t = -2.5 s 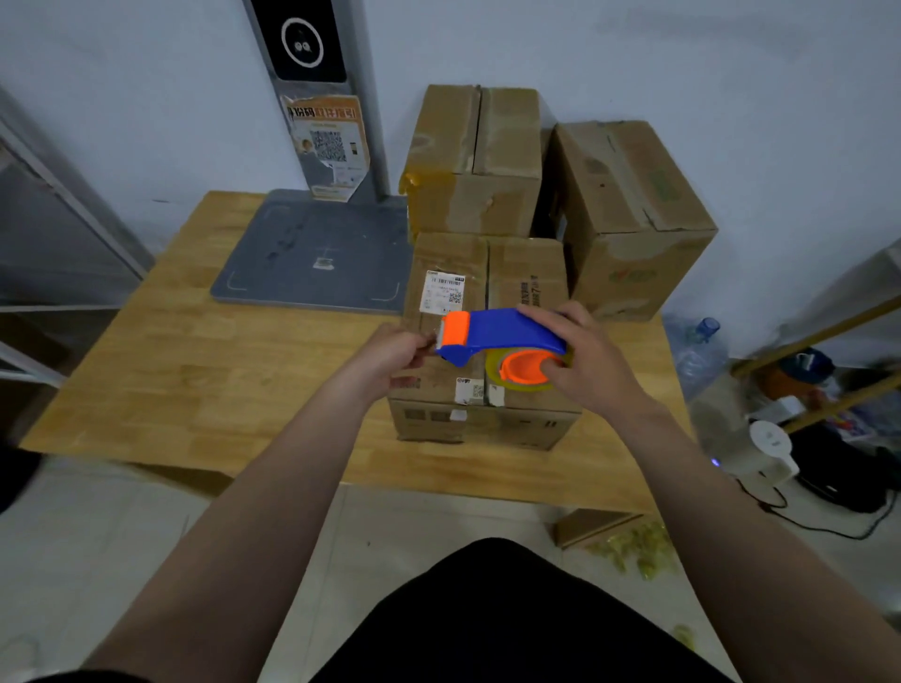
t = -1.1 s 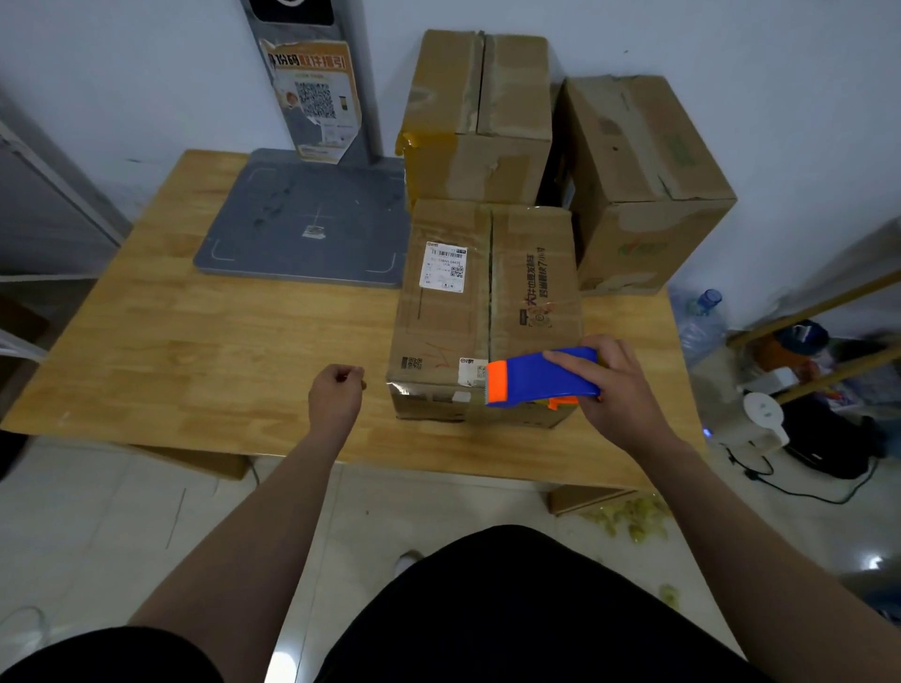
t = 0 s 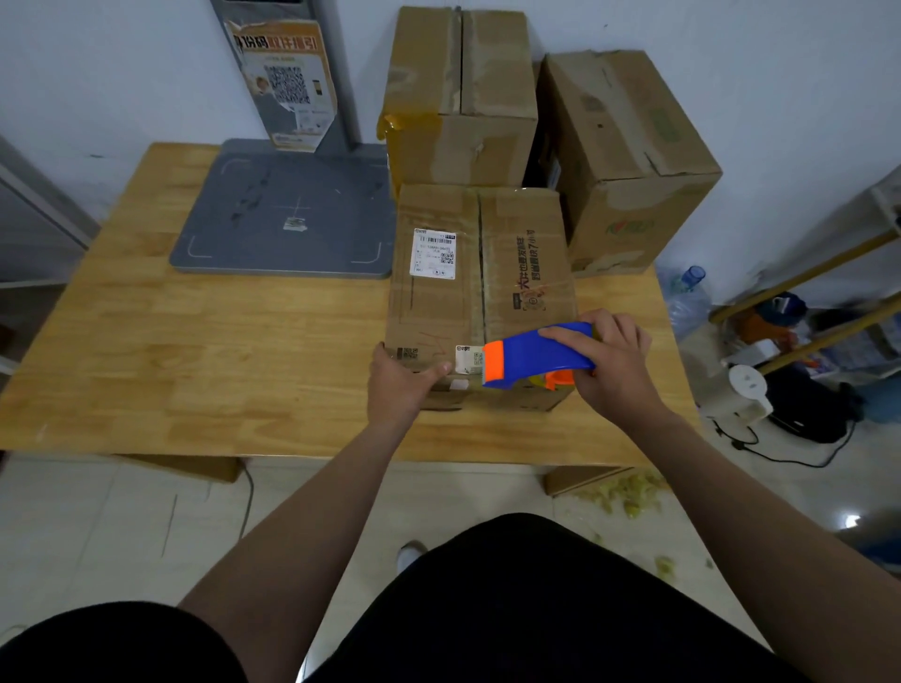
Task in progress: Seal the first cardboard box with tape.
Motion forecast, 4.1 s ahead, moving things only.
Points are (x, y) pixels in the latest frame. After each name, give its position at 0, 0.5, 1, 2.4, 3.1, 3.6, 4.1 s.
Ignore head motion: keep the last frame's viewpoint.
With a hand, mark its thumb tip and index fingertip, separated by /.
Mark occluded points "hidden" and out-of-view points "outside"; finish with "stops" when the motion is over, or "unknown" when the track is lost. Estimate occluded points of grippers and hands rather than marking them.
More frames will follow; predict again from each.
blue and orange tape dispenser: (539, 356) (539, 355) (539, 355) (598, 360) (598, 363) (591, 367) (576, 373)
left hand: (455, 362)/(406, 344) (390, 358)/(387, 351) (464, 364)/(395, 313) (423, 373)/(385, 333) (521, 359)/(458, 315) (452, 355)/(453, 323) (480, 358)/(439, 322)
right hand: (570, 356)/(548, 326) (576, 355)/(549, 324) (574, 356)/(549, 324) (634, 368)/(611, 332) (636, 374)/(614, 337) (632, 376)/(605, 340) (616, 386)/(590, 347)

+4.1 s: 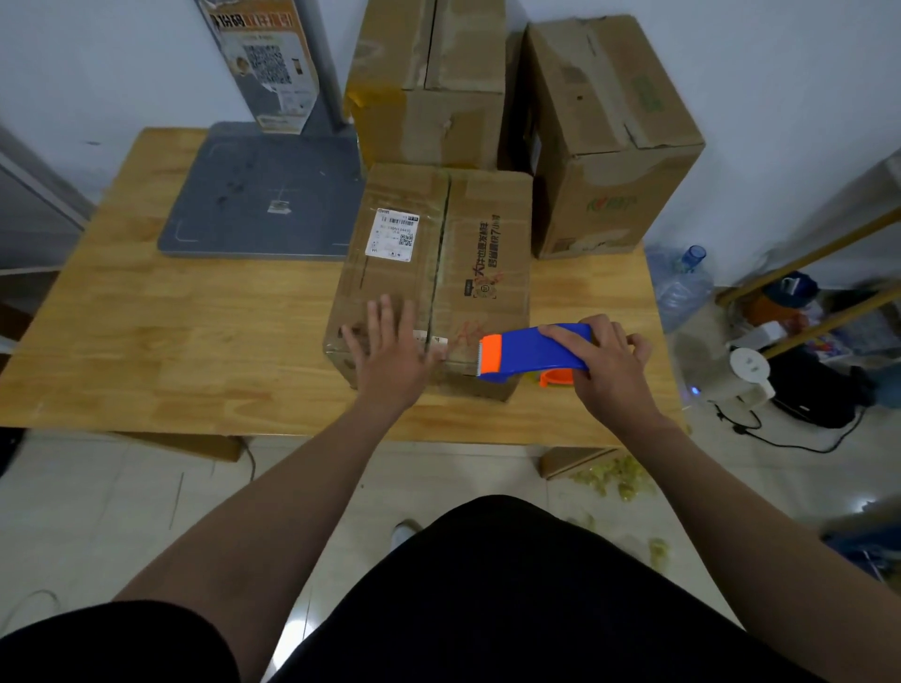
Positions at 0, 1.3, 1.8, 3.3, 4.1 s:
blue and orange tape dispenser: (535, 352) (590, 367) (593, 366) (592, 381) (587, 373)
cardboard box with white label and red writing: (435, 277) (440, 276) (441, 277) (454, 270) (437, 277)
left hand: (442, 337)/(404, 301) (453, 341)/(455, 310) (531, 354)/(514, 313) (528, 356)/(520, 325) (367, 367)/(400, 346)
right hand: (576, 364)/(549, 325) (625, 380)/(604, 337) (626, 379)/(606, 339) (610, 387)/(609, 360) (489, 346)/(474, 318)

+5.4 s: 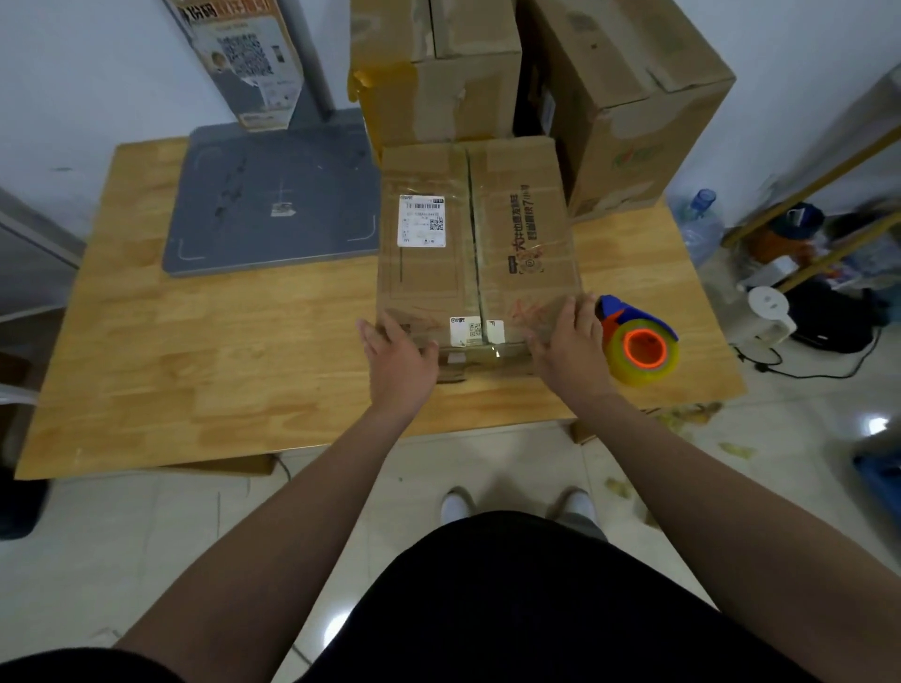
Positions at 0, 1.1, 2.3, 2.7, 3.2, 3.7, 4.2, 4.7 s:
cardboard box with white label and red writing: (477, 256) (477, 256) (477, 256) (477, 256) (478, 255) (479, 279) (402, 346) (249, 251)
left hand: (433, 338)/(379, 314) (473, 354)/(457, 298) (408, 357)/(415, 336) (387, 358)/(395, 318) (403, 308)/(370, 310) (413, 347)/(384, 331) (343, 426)/(306, 415) (160, 325)/(140, 316)
right hand: (530, 334)/(576, 300) (488, 355)/(476, 314) (553, 347)/(543, 326) (585, 349)/(576, 317) (565, 303)/(602, 296) (559, 336)/(579, 318) (489, 384)/(502, 360) (310, 272)/(326, 241)

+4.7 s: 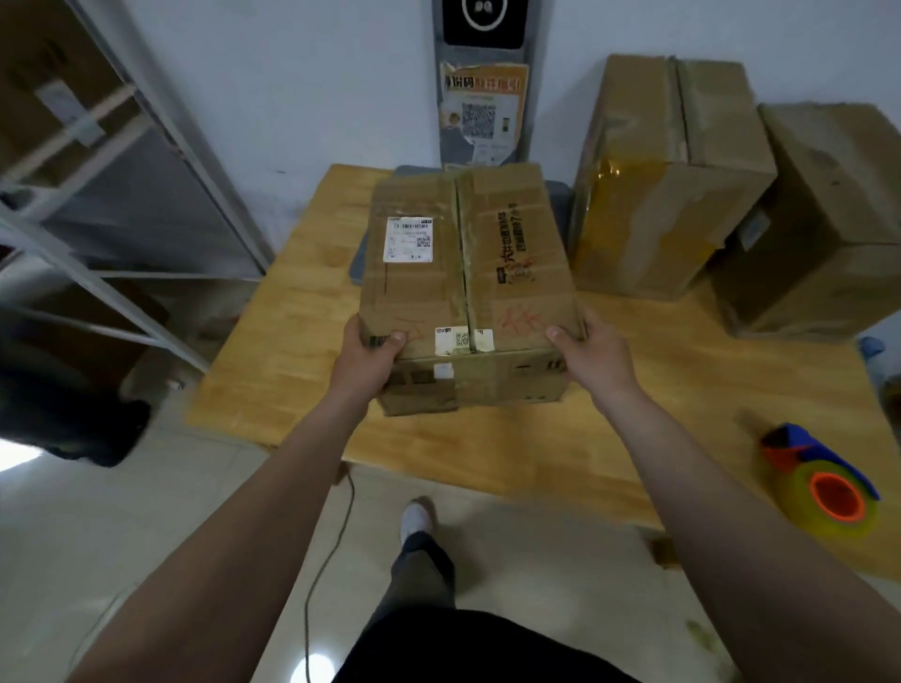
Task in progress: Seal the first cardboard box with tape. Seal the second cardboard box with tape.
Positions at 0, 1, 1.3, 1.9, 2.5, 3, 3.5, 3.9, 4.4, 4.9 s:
cardboard box with white label and red writing: (467, 284) (438, 188) (433, 187) (423, 192) stops
cardboard box with yellow tape patches: (669, 172) (669, 172) (669, 172) (660, 167) (667, 199) (671, 308) (694, 370) (688, 367) (670, 378) (632, 352)
left hand: (398, 330)/(376, 316) (392, 209)/(367, 178) (410, 193)/(401, 168) (643, 120)/(616, 97) (667, 178)/(635, 155) (665, 309)/(635, 270) (701, 313)/(689, 276) (710, 263)/(695, 209) (670, 281)/(622, 236) (594, 329)/(520, 293)
right hand: (550, 322)/(564, 298) (435, 219)/(477, 197) (450, 202)/(483, 175) (707, 116)/(734, 106) (728, 182)/(754, 177) (755, 323)/(787, 301) (709, 407)/(745, 373) (691, 405)/(764, 346) (709, 420)/(759, 381) (703, 389)/(729, 348)

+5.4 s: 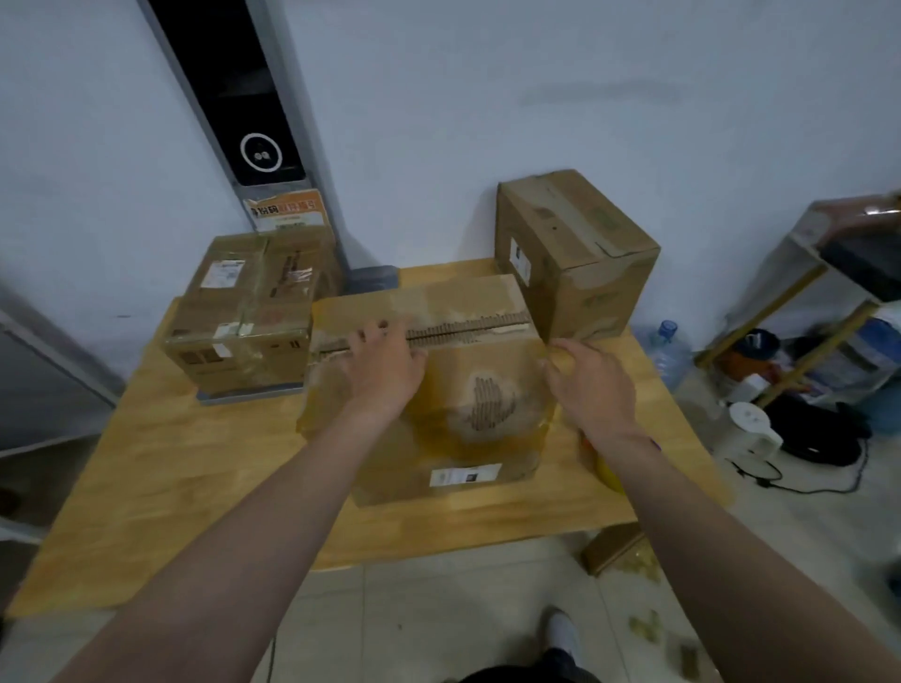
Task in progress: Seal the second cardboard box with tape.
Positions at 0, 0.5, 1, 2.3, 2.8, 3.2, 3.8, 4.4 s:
blue and orange tape dispenser: (608, 465) (608, 465) (617, 460) (469, 243) (429, 258) (426, 281) (451, 306) (442, 311)
left hand: (422, 347)/(407, 319) (587, 335)/(582, 321) (582, 330)/(577, 334) (382, 191)/(414, 238) (363, 240)/(366, 249) (344, 280)/(350, 285) (283, 339)/(290, 357) (303, 359)/(310, 395)
right hand: (541, 359)/(552, 341) (639, 434)/(653, 418) (644, 448)/(639, 442) (496, 254)/(483, 206) (452, 266)/(435, 216) (451, 287)/(421, 242) (475, 306)/(442, 272) (467, 310)/(429, 275)

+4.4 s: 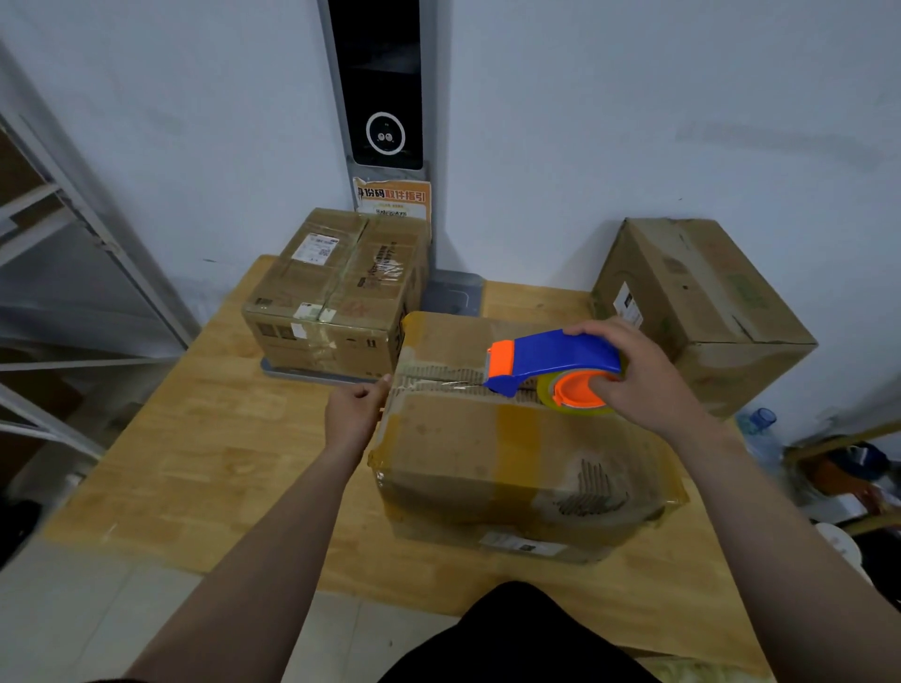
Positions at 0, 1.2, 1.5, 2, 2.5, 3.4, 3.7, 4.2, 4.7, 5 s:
blue and orange tape dispenser: (559, 369) (566, 369) (580, 370) (612, 367) (668, 376) (663, 380) (660, 379) (650, 380) (622, 381) (644, 386)
cardboard box with yellow tape patches: (518, 434) (518, 435) (519, 433) (527, 435) (529, 432) (534, 428) (531, 430) (522, 429) (492, 432) (493, 432)
left hand: (386, 376)/(383, 418) (408, 346)/(386, 375) (409, 345)/(389, 387) (418, 345)/(389, 375) (419, 344)/(387, 375) (568, 423)/(508, 370) (585, 430)/(533, 374) (570, 425)/(528, 375) (556, 420)/(503, 375) (552, 422)/(502, 375)
right hand: (595, 381)/(567, 332) (602, 389)/(586, 324) (618, 387)/(602, 326) (652, 384)/(636, 326) (704, 395)/(694, 333) (703, 393)/(685, 337) (702, 393)/(683, 338) (691, 394)/(672, 337) (660, 399)/(638, 338) (686, 403)/(665, 341)

